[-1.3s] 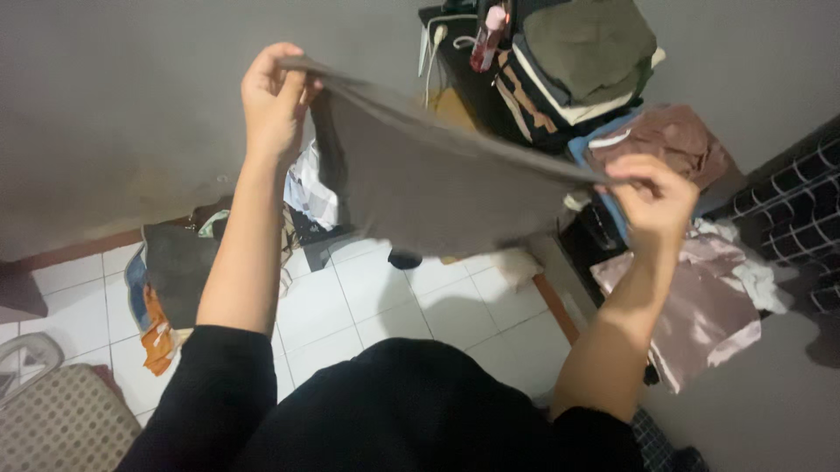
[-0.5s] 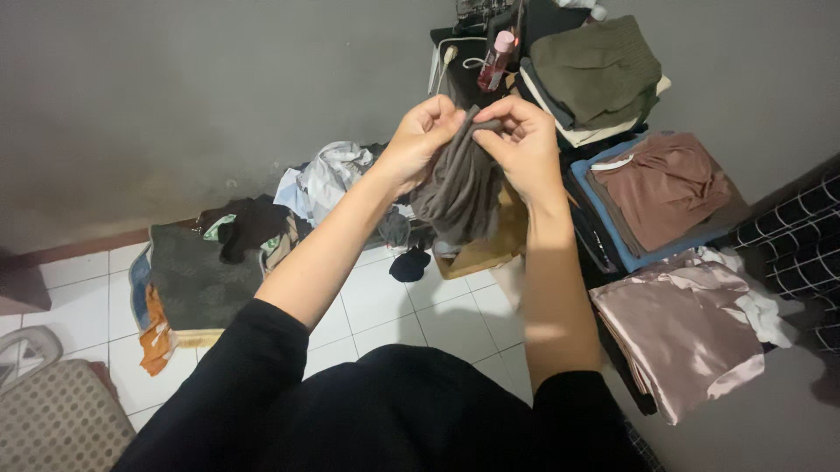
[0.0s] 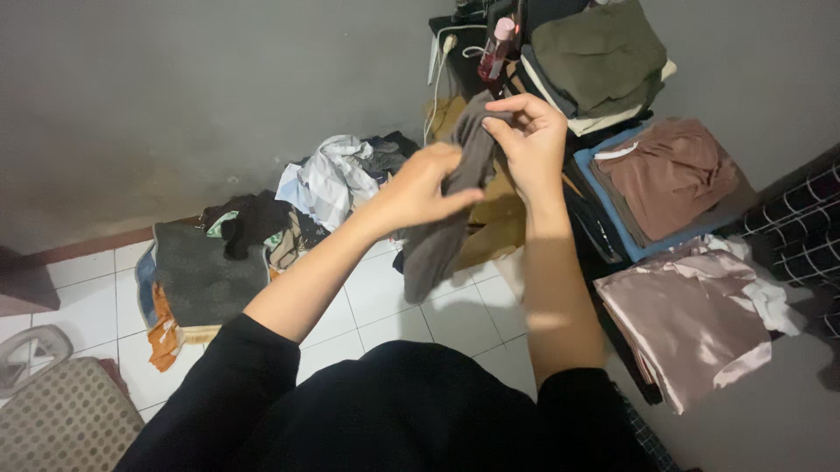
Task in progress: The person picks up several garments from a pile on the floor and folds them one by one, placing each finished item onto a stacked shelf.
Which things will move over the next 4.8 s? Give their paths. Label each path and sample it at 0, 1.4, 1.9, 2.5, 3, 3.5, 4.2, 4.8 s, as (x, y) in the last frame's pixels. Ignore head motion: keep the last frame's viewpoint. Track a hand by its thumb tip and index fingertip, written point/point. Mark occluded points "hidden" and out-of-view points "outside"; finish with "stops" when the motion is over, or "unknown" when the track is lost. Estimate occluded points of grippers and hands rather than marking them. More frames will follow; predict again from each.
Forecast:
brown-taupe garment: (449, 203) (572, 219) outside (654, 209) (648, 199) (654, 190) (659, 203) (659, 203)
left hand: (477, 195)/(455, 175) (590, 152)/(587, 127) (741, 89)/(740, 68) (636, 164)/(638, 160) (657, 172)/(646, 150) (672, 156)/(676, 124) (636, 175)/(658, 136) (410, 195)/(399, 160)
right hand: (486, 123)/(492, 110) (719, 214)/(734, 211) outside (733, 229)/(733, 231) (653, 194)/(697, 197) (660, 197)/(698, 195) (656, 183)/(701, 166) (436, 202)/(442, 165)

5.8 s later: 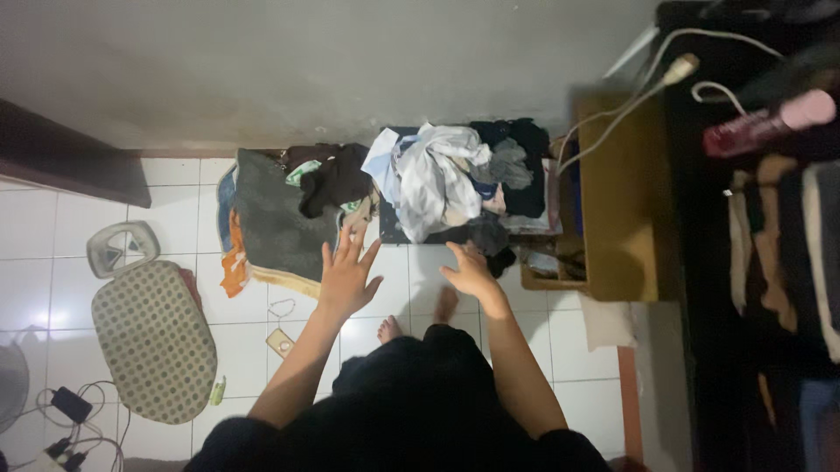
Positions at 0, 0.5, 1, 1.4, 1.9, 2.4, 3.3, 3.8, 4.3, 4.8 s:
gray underwear: (507, 163) (507, 163) (499, 163) (494, 158) (507, 203) (473, 200) (597, 289) (619, 257) (645, 254) (611, 286)
left hand: (380, 278)/(377, 240) (386, 247)/(382, 216) (420, 217)/(421, 192) (471, 189)/(471, 150) (478, 162)/(476, 162) (450, 156)/(495, 161) (519, 170)/(610, 188) (641, 293)/(647, 254) (511, 247)/(486, 209) (516, 192)/(501, 154)
right hand: (441, 269)/(449, 242) (450, 205)/(456, 189) (473, 182)/(471, 177) (510, 165)/(506, 161) (584, 182)/(600, 143) (463, 248)/(473, 216) (722, 350)/(801, 332) (630, 299)/(664, 282) outside outside/(808, 355)

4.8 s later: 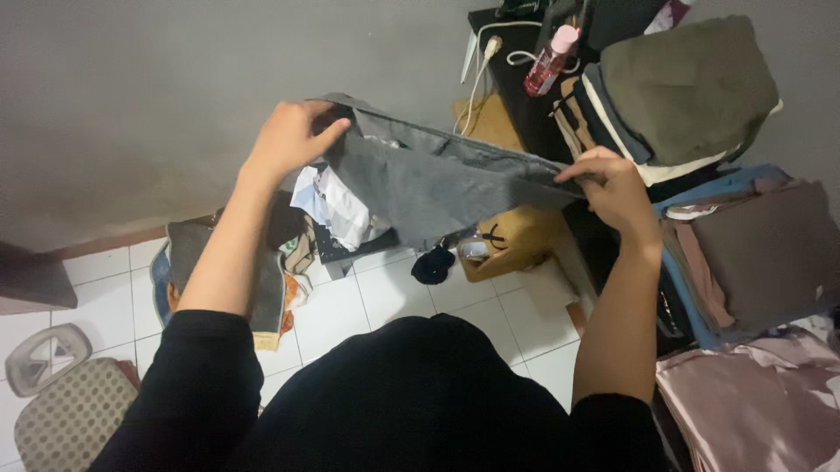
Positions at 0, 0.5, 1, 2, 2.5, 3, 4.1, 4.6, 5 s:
gray underwear: (440, 181) (432, 192) (430, 190) (457, 200) (471, 208) (449, 212) (752, 387) (722, 431) (702, 424)
left hand: (346, 128)/(332, 110) (333, 102)/(335, 103) (309, 88)/(318, 106) (326, 117)/(326, 124) (347, 138)/(343, 111) (328, 101)/(338, 102) (701, 285)/(701, 278) (649, 364)/(647, 357) (679, 344)/(679, 333)
right hand: (584, 183)/(561, 177) (563, 221)/(528, 212) (566, 223)/(551, 207) (622, 217)/(612, 211) (612, 210)/(634, 197) (601, 265)/(592, 251) outside outside outside

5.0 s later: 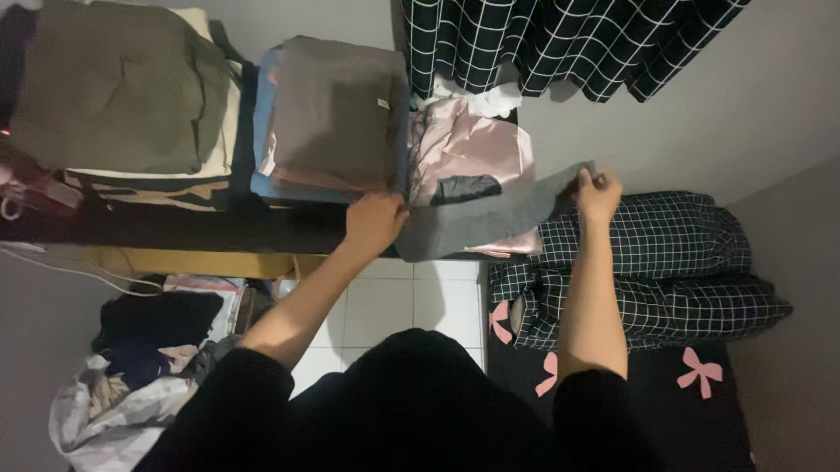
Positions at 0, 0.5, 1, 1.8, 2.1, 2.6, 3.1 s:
gray underwear: (486, 216) (485, 191) (500, 195) (532, 170) (504, 192) (495, 191) (503, 195)
left hand: (407, 215)/(399, 207) (451, 183)/(449, 166) (496, 185)/(487, 174) (517, 172)/(499, 151) (479, 186)/(466, 170) (455, 178)/(447, 170) (453, 211)/(446, 183)
right hand: (583, 172)/(588, 178) (517, 161)/(531, 148) (501, 170)/(513, 170) (562, 133)/(548, 108) (523, 164)/(535, 139) (515, 177)/(522, 141) (523, 176)/(519, 141)

